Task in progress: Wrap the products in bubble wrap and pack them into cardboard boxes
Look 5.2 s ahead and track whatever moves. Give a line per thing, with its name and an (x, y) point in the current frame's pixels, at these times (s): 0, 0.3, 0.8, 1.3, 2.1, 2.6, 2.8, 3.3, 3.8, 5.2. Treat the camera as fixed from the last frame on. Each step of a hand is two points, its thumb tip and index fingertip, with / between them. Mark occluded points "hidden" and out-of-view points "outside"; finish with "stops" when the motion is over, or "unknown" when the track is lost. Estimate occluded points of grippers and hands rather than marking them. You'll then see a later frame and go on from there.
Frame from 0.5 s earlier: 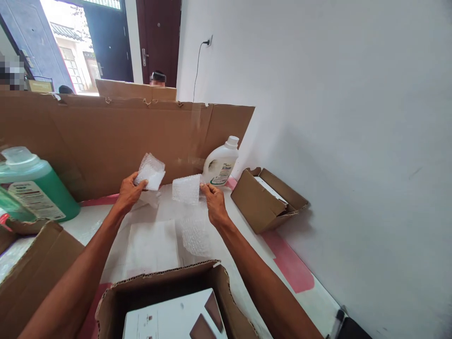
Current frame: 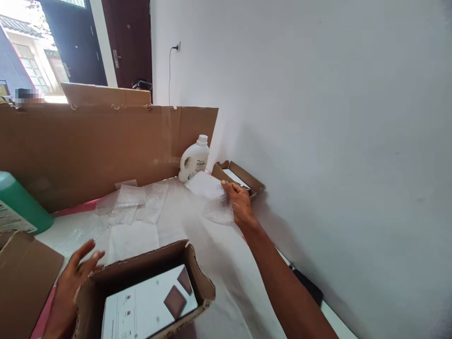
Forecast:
clear bubble wrap sheet: (210, 194) (255, 299) outside outside outside outside outside outside outside outside
right hand: (223, 180)/(227, 191) (282, 263)/(271, 277) outside outside outside outside outside outside outside/(216, 328) outside

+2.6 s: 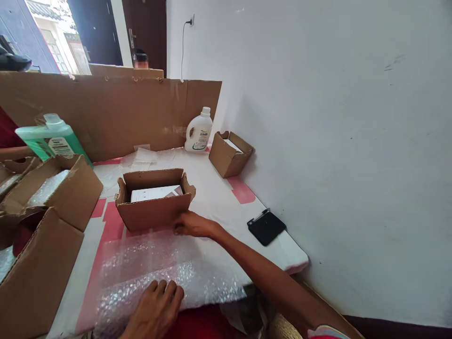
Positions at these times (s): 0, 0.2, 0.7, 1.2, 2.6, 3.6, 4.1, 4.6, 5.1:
clear bubble wrap sheet: (162, 275) (160, 278) (169, 265) (162, 270) (162, 263) (167, 260) (159, 262) (162, 258) (193, 245)
left hand: (168, 296)/(177, 292) (177, 307)/(174, 278) (149, 283)/(147, 256) (133, 267)/(126, 239) (121, 283)/(114, 280) (143, 295)/(148, 275) (148, 293)/(152, 275) (145, 286)/(151, 271) (190, 291)/(198, 275)
right hand: (177, 234)/(176, 236) (179, 232)/(175, 230) (141, 272)/(147, 241) (192, 251)/(201, 226) (217, 255)/(216, 262) (213, 256)/(214, 252) (180, 291)/(188, 254) (188, 272)/(187, 273) (220, 235)/(217, 238)

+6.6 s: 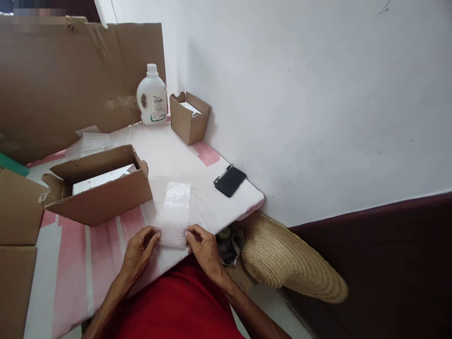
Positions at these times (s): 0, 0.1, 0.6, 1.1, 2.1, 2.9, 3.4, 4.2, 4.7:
clear bubble wrap sheet: (174, 217) (174, 217) (173, 214) (170, 219) (171, 218) (176, 220) (104, 162) (105, 178) (9, 202)
left hand: (160, 234)/(160, 236) (161, 233)/(160, 235) (167, 248)/(171, 237) (165, 247)/(176, 239) (178, 241)/(179, 223) (166, 235)/(179, 226) (58, 180)/(82, 167) (71, 181)/(85, 173) (38, 185)/(42, 174)
right hand: (186, 233)/(185, 236) (189, 232)/(186, 236) (189, 231)/(185, 235) (191, 236)/(176, 233) (177, 222)/(175, 205) (181, 213)/(185, 212) (99, 159)/(120, 162) (102, 175)/(103, 165) (129, 138)/(130, 141)

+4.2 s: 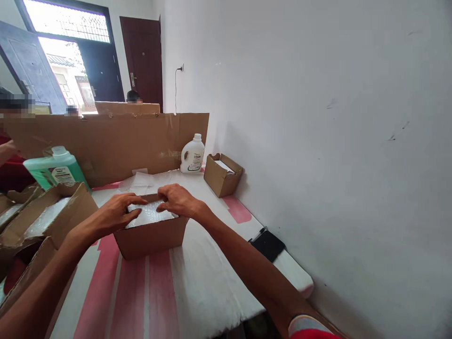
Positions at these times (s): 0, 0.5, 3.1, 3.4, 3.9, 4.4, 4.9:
clear bubble wrap sheet: (150, 213) (86, 212) stops
clear bubble wrap sheet: (140, 181) (140, 181) (137, 185) (142, 185) (152, 175) (138, 187) (147, 190)
small clear bubble wrap piece: hidden hidden (160, 175) (160, 175) (165, 157) (169, 173) (166, 180)
left hand: (138, 212)/(145, 207) (123, 211)/(122, 202) (145, 239)/(136, 225) (150, 224)/(144, 214) (150, 223)/(149, 219) (152, 185)/(153, 191) (150, 178)/(147, 183)
right hand: (157, 213)/(159, 204) (189, 190)/(186, 191) (146, 189)/(148, 185) (152, 188)/(154, 185) (168, 164)/(168, 167) (173, 175)/(176, 181) (213, 173)/(215, 164)

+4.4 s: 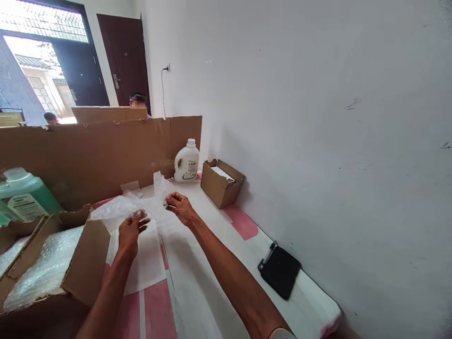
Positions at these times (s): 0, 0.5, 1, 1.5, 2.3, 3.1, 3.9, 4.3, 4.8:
open cardboard box with white product carton: (222, 183) (223, 183) (221, 182) (185, 218) (150, 243) stops
clear bubble wrap sheet: (124, 213) (138, 212) (132, 207) (130, 314) outside outside outside outside outside
left hand: (141, 209)/(143, 214) (138, 199)/(135, 205) (126, 196)/(124, 206) (116, 305)/(113, 304) outside (142, 316)/(139, 314) outside outside outside
right hand: (166, 195)/(170, 200) (213, 186)/(213, 175) (214, 179)/(216, 177) (199, 228)/(197, 235) outside/(112, 320) outside outside outside/(164, 296) outside/(201, 296)

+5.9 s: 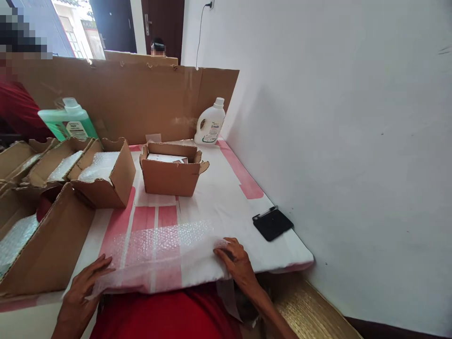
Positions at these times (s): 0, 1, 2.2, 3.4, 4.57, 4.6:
clear bubble wrap sheet: (161, 252) (160, 245) (158, 246) (165, 242) (186, 238) (186, 238)
left hand: (105, 281)/(113, 271) (115, 261)/(110, 264) (155, 273)/(164, 254) (159, 273)/(166, 251) (158, 279)/(164, 267) (158, 279)/(165, 267)
right hand: (216, 248)/(215, 250) (211, 236)/(217, 248) (216, 233)/(217, 237) (198, 247)/(197, 253) (183, 261)/(186, 246) (182, 263)/(184, 248)

